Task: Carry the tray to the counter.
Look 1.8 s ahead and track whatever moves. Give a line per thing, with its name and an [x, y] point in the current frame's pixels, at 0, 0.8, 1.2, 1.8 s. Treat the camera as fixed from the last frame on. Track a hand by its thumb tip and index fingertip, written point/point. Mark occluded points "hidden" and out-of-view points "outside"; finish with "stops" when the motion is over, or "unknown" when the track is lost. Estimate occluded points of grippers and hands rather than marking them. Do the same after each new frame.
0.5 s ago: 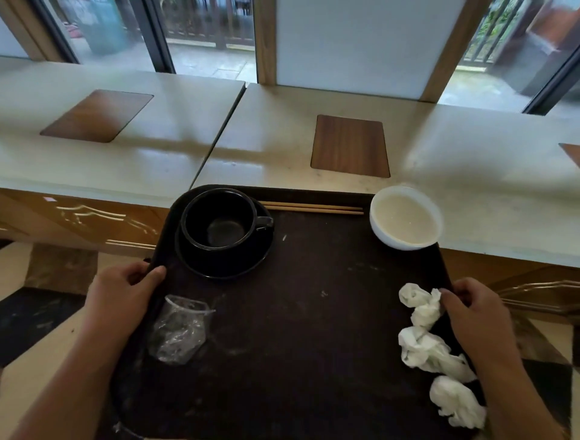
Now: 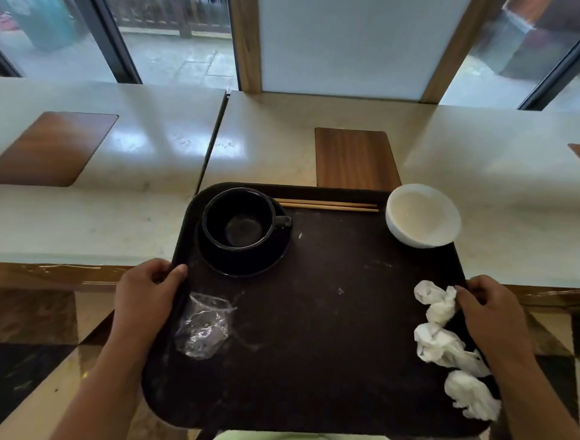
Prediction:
dark brown serving tray: [319, 304] [356, 216] [355, 207] [348, 214]
left hand: [184, 267]/[181, 280] [259, 196]/[258, 207] [270, 191]/[271, 200] [273, 199]/[269, 207]
right hand: [453, 287]/[455, 295] [443, 206]/[444, 210] [434, 204]/[435, 207] [423, 213]/[425, 215]

